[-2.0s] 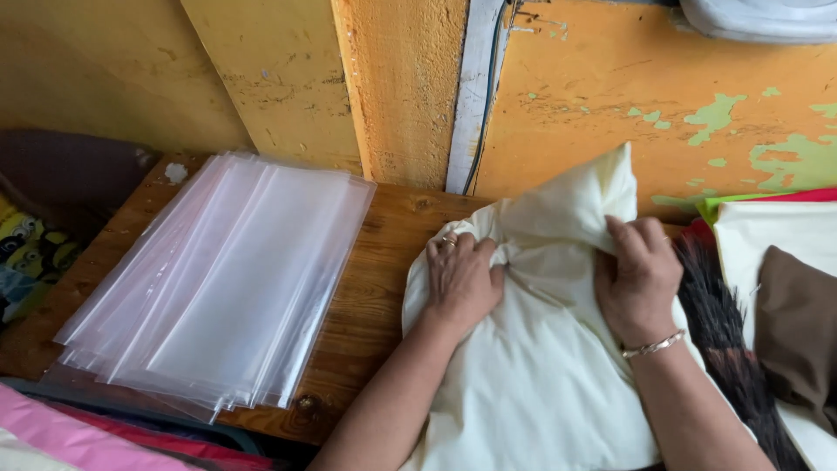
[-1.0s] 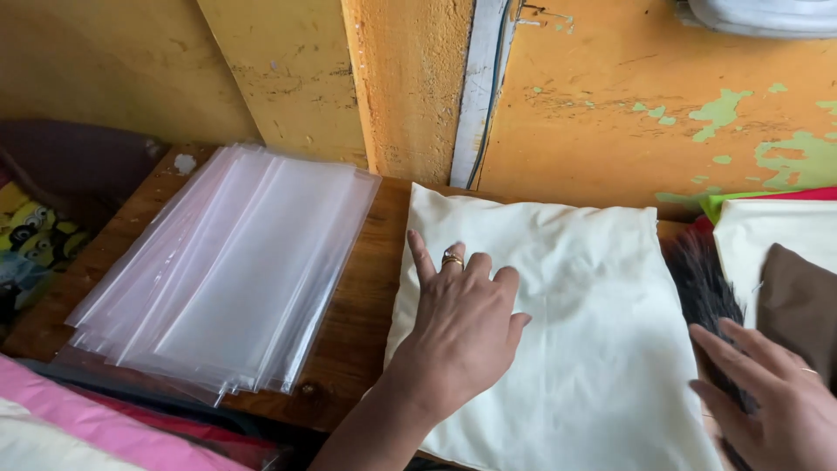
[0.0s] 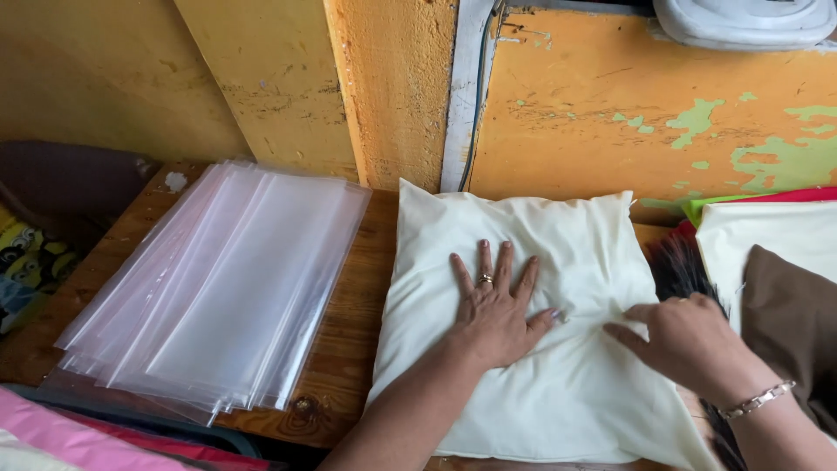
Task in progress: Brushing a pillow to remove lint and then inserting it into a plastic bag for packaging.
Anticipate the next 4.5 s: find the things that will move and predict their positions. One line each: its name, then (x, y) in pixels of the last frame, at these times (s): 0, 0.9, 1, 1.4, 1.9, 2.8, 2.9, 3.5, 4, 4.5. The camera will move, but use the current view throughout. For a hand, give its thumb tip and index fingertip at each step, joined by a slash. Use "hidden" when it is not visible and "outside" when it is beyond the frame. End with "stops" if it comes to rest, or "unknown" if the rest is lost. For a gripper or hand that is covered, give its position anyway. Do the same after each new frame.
cream white pillow: (536, 321) (535, 322) (524, 326) (525, 326) (526, 331) (549, 316) (549, 308) (543, 337) (526, 303) (534, 328)
black feather duster: (693, 294) (693, 294) (693, 294) (693, 294) (693, 294) (693, 294) (693, 294) (693, 294) (693, 294) (707, 315)
left hand: (558, 310)/(534, 256) (555, 294)/(525, 255) (553, 288)/(518, 248) (555, 288)/(518, 250) (529, 333)/(502, 319) (539, 383)/(519, 332) (552, 388)/(536, 327) (531, 318)/(500, 263) (529, 288)/(499, 243) (518, 298)/(482, 256)
right hand: (606, 332)/(629, 321) (542, 309)/(551, 242) (525, 330)/(516, 274) (527, 334)/(539, 282) (542, 427)/(546, 352) (579, 438)/(591, 352) (559, 427)/(564, 348) (600, 399)/(618, 283) (534, 347)/(546, 265) (668, 321)/(699, 329)

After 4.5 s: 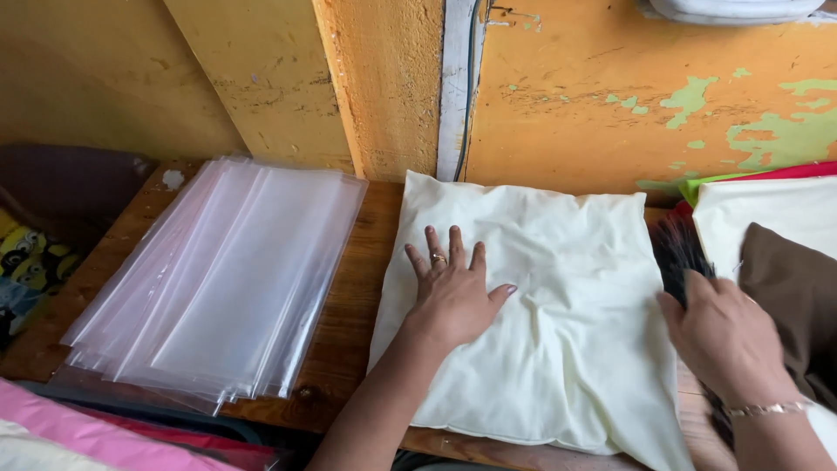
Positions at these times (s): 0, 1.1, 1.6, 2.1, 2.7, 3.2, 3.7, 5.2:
cream white pillow: (530, 311) (525, 323) (526, 319) (511, 309) (513, 324) (505, 319) (548, 339) (525, 325)
black feather duster: (691, 288) (618, 239) (632, 238) (611, 252) (514, 394) (521, 286) (638, 246) (559, 427)
left hand: (513, 282)/(477, 243) (572, 384)/(551, 314) (579, 402)/(558, 324) (511, 367)/(507, 367) (567, 394)/(551, 327) (569, 408)/(541, 326) (541, 388)/(534, 348) (586, 412)/(567, 329)
right hand: (663, 302)/(694, 309) (667, 257)/(649, 238) (679, 261)/(658, 243) (653, 272)/(651, 280) (545, 374)/(505, 348) (576, 306)/(544, 263) (694, 264)/(662, 241) (546, 389)/(515, 351)

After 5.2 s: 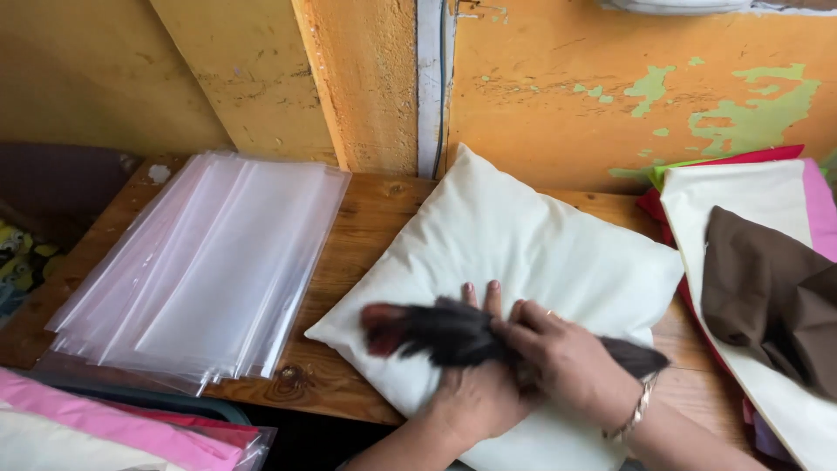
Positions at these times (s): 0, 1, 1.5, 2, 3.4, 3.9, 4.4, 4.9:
cream white pillow: (497, 301) (499, 309) (499, 309) (503, 309) (484, 304) (513, 307) (489, 304) (488, 303)
black feather duster: (484, 338) (550, 218) (598, 223) (628, 218) (543, 302) (566, 188) (484, 302) (537, 250)
left hand: (555, 381)/(536, 303) (561, 380)/(500, 288) (549, 350)/(503, 289) (489, 245)/(447, 206) (447, 269)/(432, 242) (462, 292)/(453, 304) (464, 231)/(438, 190) (472, 263)/(441, 226)
right hand: (519, 362)/(488, 327) (585, 253)/(566, 237) (614, 258)/(647, 217) (679, 321)/(680, 272) (588, 389)/(618, 334) (655, 262)/(658, 232) (571, 386)/(531, 323) (614, 361)/(598, 311)

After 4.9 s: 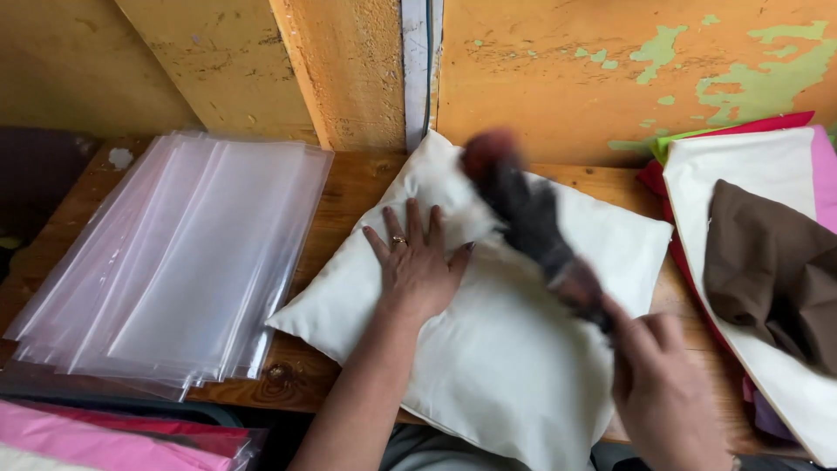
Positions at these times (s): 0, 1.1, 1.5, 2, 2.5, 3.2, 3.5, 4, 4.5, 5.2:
cream white pillow: (487, 288) (493, 254) (494, 275) (490, 278) (494, 278) (487, 280) (482, 281) (515, 270) stops
black feather duster: (539, 233) (542, 141) (474, 287) (561, 217) (602, 195) (612, 196) (557, 225) (510, 101) (517, 227) (580, 232)
left hand: (469, 247)/(434, 208) (397, 265)/(380, 272) (510, 283)/(449, 211) (509, 287)/(472, 240) (507, 286)/(471, 238) (498, 279)/(468, 240) (480, 298)/(432, 254) (536, 347)/(536, 322) (503, 287)/(468, 239) (507, 300)/(467, 270)
right hand: (621, 346)/(604, 296) (628, 231)/(629, 184) (556, 375)/(523, 320) (633, 333)/(627, 280) (673, 254)/(649, 217) (660, 251)/(658, 257) (605, 309)/(613, 295) (607, 192)/(597, 148) (622, 304)/(591, 256) (655, 321)/(644, 278)

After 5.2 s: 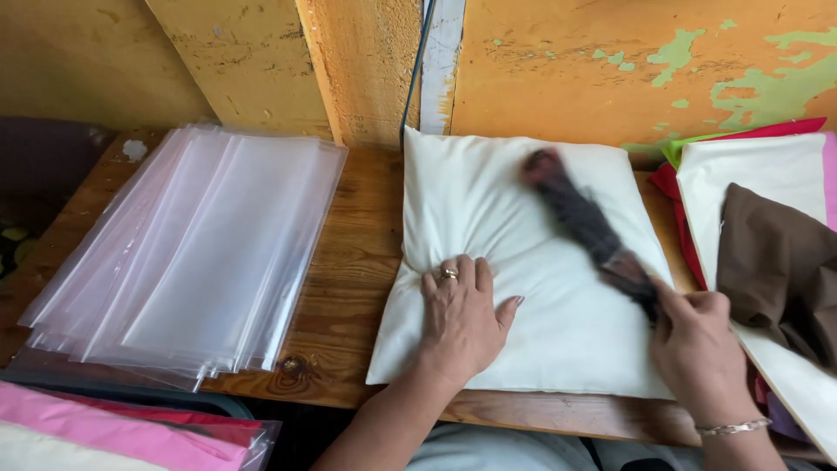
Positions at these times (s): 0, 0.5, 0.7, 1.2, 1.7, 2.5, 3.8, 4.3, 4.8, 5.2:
cream white pillow: (523, 262) (530, 315) (505, 287) (514, 276) (506, 281) (491, 292) (486, 288) (482, 287) (483, 281) (481, 288)
black feather duster: (591, 232) (615, 236) (582, 148) (512, 276) (557, 244) (634, 227) (658, 222) (521, 197) (508, 253) (663, 230)
left hand: (519, 296)/(480, 266) (507, 333)/(504, 341) (526, 330)/(509, 336) (533, 270)/(483, 210) (476, 277)/(449, 252) (494, 223)/(465, 187) (496, 230)/(453, 180) (500, 236)/(458, 186) (480, 244)/(457, 185) (476, 209)/(444, 196)
right hand: (665, 321)/(654, 278) (671, 328)/(679, 301) (642, 250)/(657, 217) (600, 338)/(576, 292) (636, 338)/(632, 291) (699, 309)/(686, 269) (722, 296)/(703, 254) (610, 253)/(579, 223) (603, 345)/(577, 289) (698, 303)/(698, 291)

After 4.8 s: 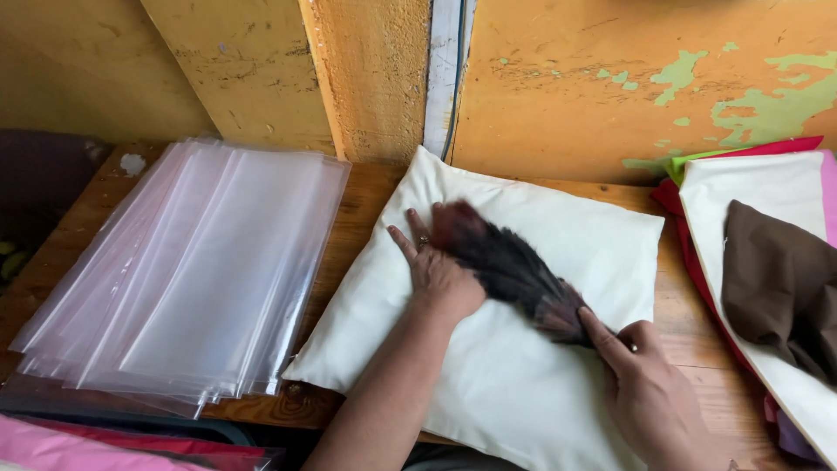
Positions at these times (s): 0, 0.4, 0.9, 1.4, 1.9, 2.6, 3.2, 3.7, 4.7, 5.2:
cream white pillow: (490, 304) (489, 311) (505, 310) (526, 317) (520, 304) (522, 311) (522, 300) (515, 302) stops
black feather duster: (514, 275) (667, 253) (547, 247) (488, 228) (609, 227) (546, 218) (546, 205) (646, 235) (617, 263) (647, 262)
left hand: (487, 266)/(464, 207) (484, 232)/(451, 217) (419, 234)/(423, 210) (499, 248)/(434, 198) (534, 295)/(486, 237) (505, 311)/(446, 236) (522, 294)/(472, 243) (521, 297)/(471, 244) (516, 299)/(472, 248) (442, 229)/(385, 204)
right hand: (612, 370)/(585, 313) (704, 327)/(703, 314) (626, 334)/(621, 298) (571, 299)/(557, 266) (685, 307)/(658, 281) (631, 316)/(605, 270) (624, 276)/(602, 242) (699, 306)/(687, 275) (690, 348)/(676, 306) (769, 333)/(748, 305)

